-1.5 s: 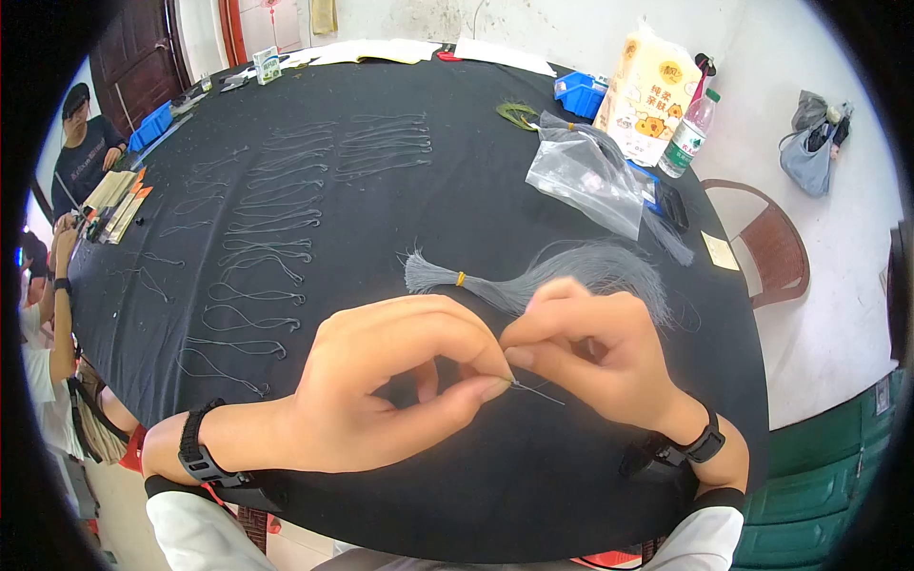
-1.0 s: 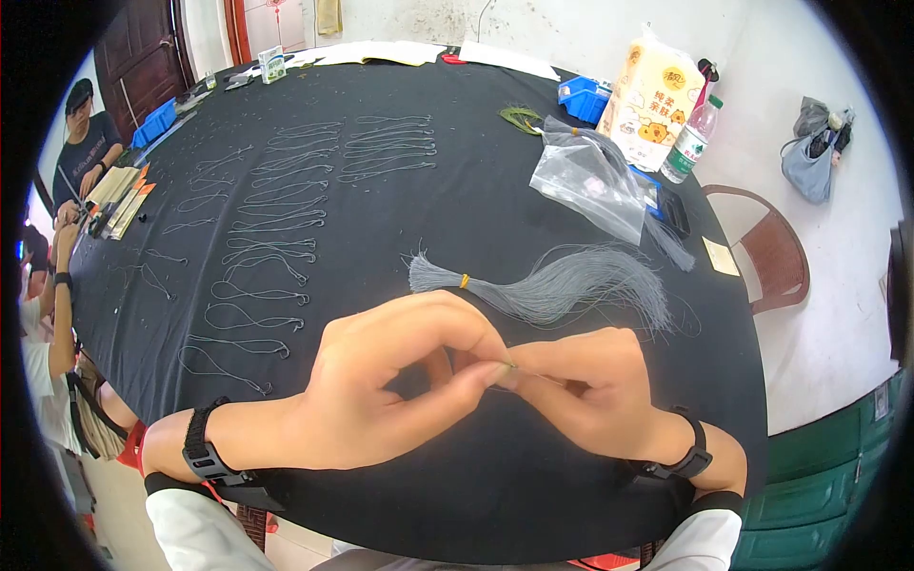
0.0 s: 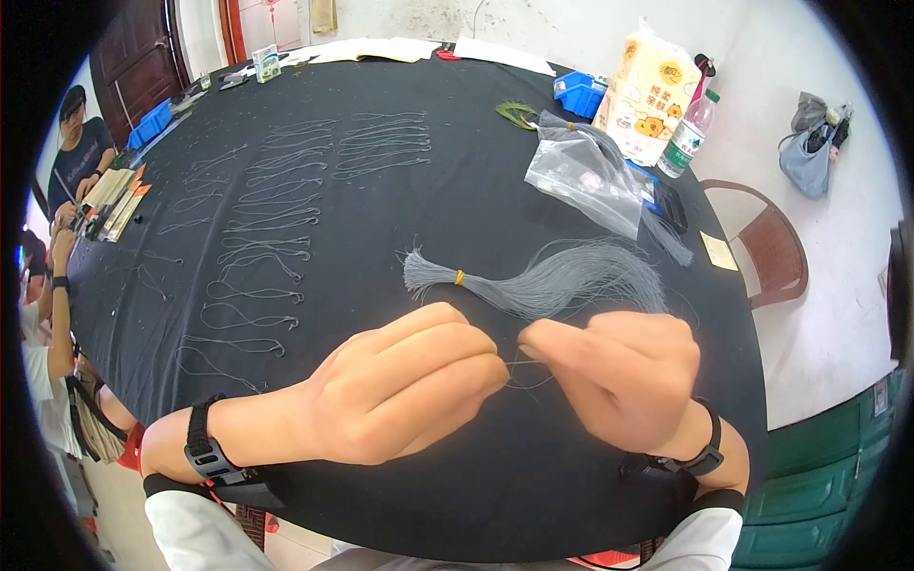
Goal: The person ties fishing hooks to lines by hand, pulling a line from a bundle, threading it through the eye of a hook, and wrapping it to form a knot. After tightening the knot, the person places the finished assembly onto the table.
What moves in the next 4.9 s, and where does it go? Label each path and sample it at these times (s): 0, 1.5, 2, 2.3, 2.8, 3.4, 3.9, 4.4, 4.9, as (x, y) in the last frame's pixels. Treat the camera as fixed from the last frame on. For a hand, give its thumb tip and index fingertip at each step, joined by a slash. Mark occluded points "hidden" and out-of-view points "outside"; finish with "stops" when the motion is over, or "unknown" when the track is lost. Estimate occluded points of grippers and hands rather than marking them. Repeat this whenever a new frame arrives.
gray fishing line strand: (528, 374) (563, 356) (517, 391) (518, 392) (562, 356) (531, 391) (529, 382) (509, 385) (523, 395)
small dark fishing hook: (507, 365) (505, 369) (501, 377) (500, 378) (504, 375) (500, 371) (518, 387) (501, 381) (510, 389)
left hand: (480, 376)/(492, 363) (462, 367)/(488, 360) (472, 379)/(489, 372) (471, 377)/(491, 374) (461, 369)/(488, 367) (465, 368)/(484, 362) (492, 397)/(502, 378) (468, 377)/(484, 371) (470, 383)/(488, 377)
right hand: (555, 360)/(534, 325) (532, 413)/(527, 374) (522, 361)/(505, 345) (510, 369)/(494, 355) (542, 398)/(522, 376) (506, 423)/(488, 400) (546, 361)/(537, 335) (507, 387)/(492, 366) (535, 378)/(532, 358)

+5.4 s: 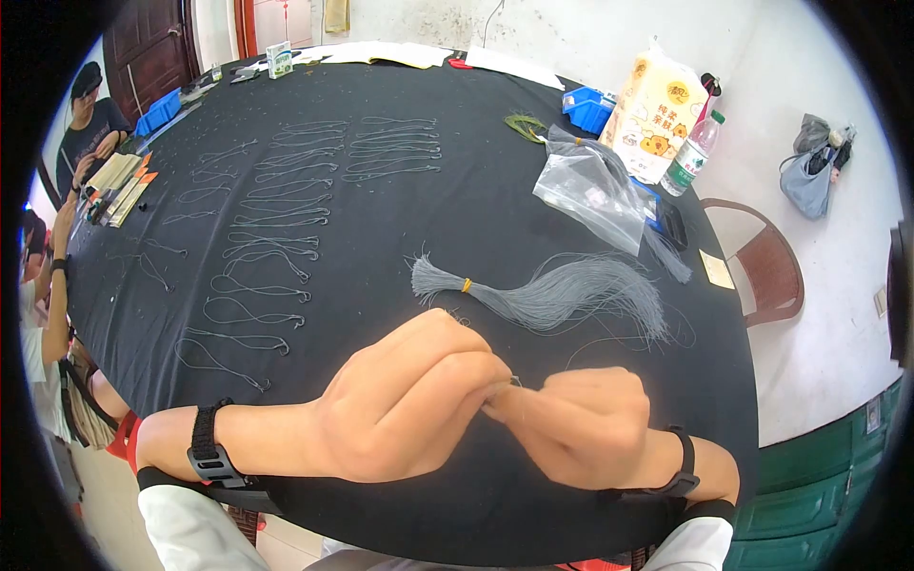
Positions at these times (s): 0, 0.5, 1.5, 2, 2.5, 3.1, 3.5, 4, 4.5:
gray fishing line strand: (557, 367) (530, 408) (515, 393) (511, 395) (535, 388) (511, 391) (505, 390) (542, 379) (544, 336)
small dark fishing hook: (513, 380) (514, 394) (510, 363) (512, 362) (516, 356) (504, 380) (498, 368) (496, 356) (502, 374)
left hand: (479, 372)/(498, 369) (482, 392)/(501, 388) (481, 359)/(494, 355) (495, 366)/(505, 344) (488, 384)/(497, 370) (486, 396)/(485, 374) (479, 380)/(478, 367) (491, 361)/(485, 363) (499, 378)/(494, 383)
right hand: (509, 415)/(498, 396) (523, 381)/(516, 364) (531, 362)/(520, 351) (525, 372)/(511, 358) (540, 360)/(515, 346) (515, 381)/(512, 370) (522, 386)/(511, 359) (604, 266)/(597, 249) (679, 202)/(679, 194)

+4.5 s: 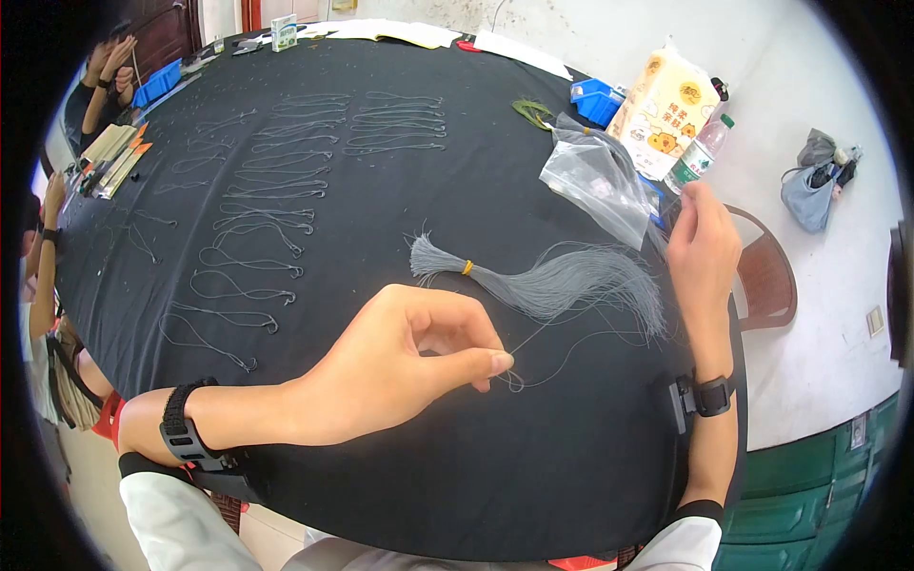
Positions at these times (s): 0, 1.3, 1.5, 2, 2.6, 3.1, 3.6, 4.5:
gray fishing line strand: (550, 325) (524, 382) (525, 381) (518, 379) (511, 367) (506, 364) (512, 373) (518, 373)
small dark fishing hook: (508, 364) (518, 346) (517, 345) (517, 352) (510, 359) (504, 354) (505, 351) (496, 343)
left hand: (506, 369)/(499, 373) (492, 351)/(495, 344) (488, 352)/(506, 342) (488, 356)/(503, 337) (480, 368)/(496, 345) (478, 359)/(494, 340) (477, 354)/(496, 341) (466, 344)/(485, 334)
right hand: (691, 199)/(692, 192) (540, 349)/(531, 344) (546, 349)/(532, 350) (534, 357)/(526, 351) (516, 366)/(514, 358) (514, 363)/(517, 350) (518, 364)/(506, 359) (528, 354)/(521, 353)

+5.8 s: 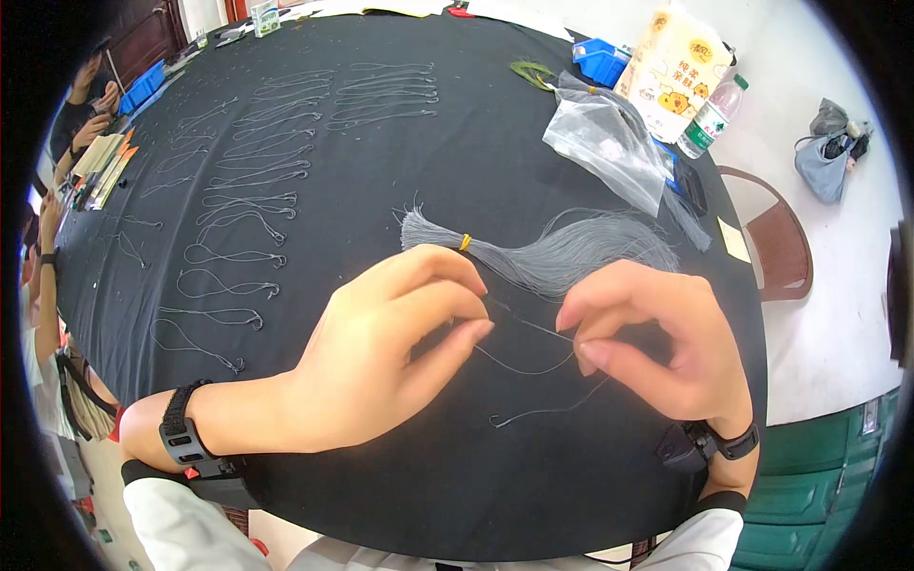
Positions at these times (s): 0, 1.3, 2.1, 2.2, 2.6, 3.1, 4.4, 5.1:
gray fishing line strand: (568, 357) (536, 368) (531, 369) (529, 369) (517, 366) (515, 366) (513, 365) (521, 369)
small dark fishing hook: hidden (455, 302) (486, 318) (491, 329) (496, 345) (503, 350) (502, 344) (510, 352)
left hand: (461, 337)/(486, 317) (433, 301)/(452, 291) (461, 326)/(467, 309) (469, 333)/(478, 309) (484, 364)/(510, 315) (483, 359)/(498, 320) (477, 350)/(494, 334) (479, 358)/(501, 345)
right hand: (595, 352)/(574, 319) (529, 344)/(527, 340) (519, 337)/(518, 333) (519, 340)/(519, 336) (520, 355)/(515, 343) (525, 356)/(520, 342) (526, 358)/(521, 343) (518, 355)/(505, 361)

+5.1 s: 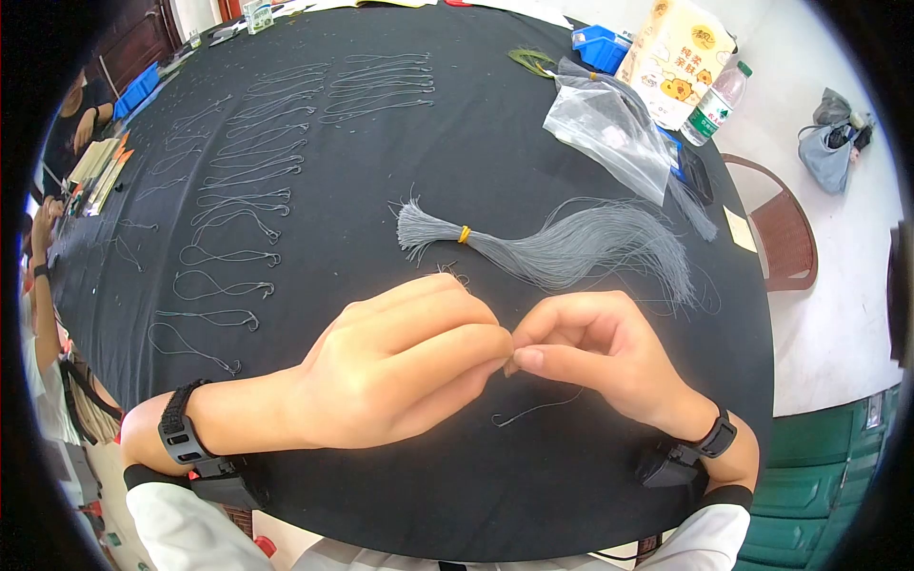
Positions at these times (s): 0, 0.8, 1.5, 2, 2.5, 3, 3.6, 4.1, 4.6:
gray fishing line strand: (523, 368) (522, 366) (521, 365) (516, 366) (548, 353) (545, 342) (531, 319) (530, 317) (510, 322)
small dark fishing hook: (500, 420) (500, 420) (500, 420) (500, 420) (500, 420) (496, 430) (459, 406) (479, 406) (493, 379)
small dark fishing hook: (511, 351) (510, 353) (508, 352) (504, 351) (489, 321) (478, 284) (468, 273) (468, 279) (481, 297)
left hand: (478, 358)/(501, 344) (481, 357)/(498, 343) (485, 360)/(499, 344) (480, 355)/(495, 343) (466, 327)/(475, 318) (459, 296)/(464, 282) (456, 276)/(462, 275) (458, 282)/(466, 285) (466, 294)/(476, 300)
right hand: (520, 354)/(506, 359) (523, 354)/(519, 360) (520, 356)/(521, 363) (516, 359)/(511, 354) (555, 440)/(545, 425) (514, 441)/(518, 424) (496, 435)/(479, 419) (514, 433)/(504, 421) (520, 401)/(514, 383)

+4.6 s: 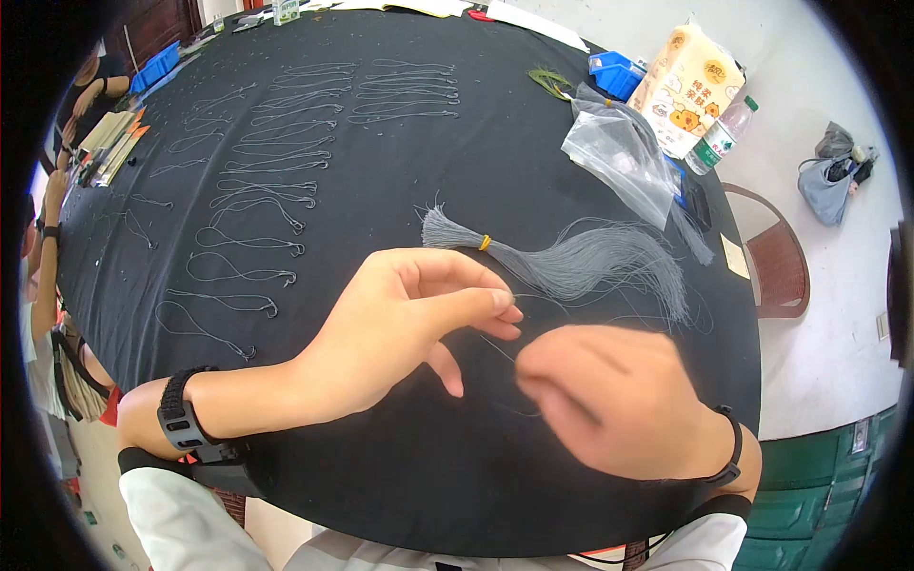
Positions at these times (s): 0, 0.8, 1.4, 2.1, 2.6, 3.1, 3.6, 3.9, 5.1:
gray fishing line strand: (537, 321) (523, 373) (525, 370) (529, 367) (542, 357) (539, 369) (520, 349) (524, 356) (549, 358)
small dark fishing hook: (520, 371) (533, 336) (533, 329) (535, 333) (533, 334) (547, 365) hidden hidden hidden
small dark fishing hook: (511, 298) (526, 330) (527, 335) (529, 338) (529, 331) (545, 354) (526, 314) (527, 314) (534, 345)
left hand: (500, 294)/(505, 301) (516, 327)/(520, 329) (523, 340)/(521, 339) (525, 344)/(525, 340) (523, 338)/(525, 329) (533, 359)/(534, 353) (490, 322)/(503, 310) (488, 319)/(508, 311) (497, 347)/(522, 337)
right hand: (541, 393)/(540, 375) (557, 356)/(549, 314) (555, 358)/(553, 323) (560, 361)/(556, 326) (582, 321)/(566, 290) (553, 342)/(530, 340) (549, 359)/(523, 364) (554, 360)/(528, 360) (561, 353)/(563, 346)

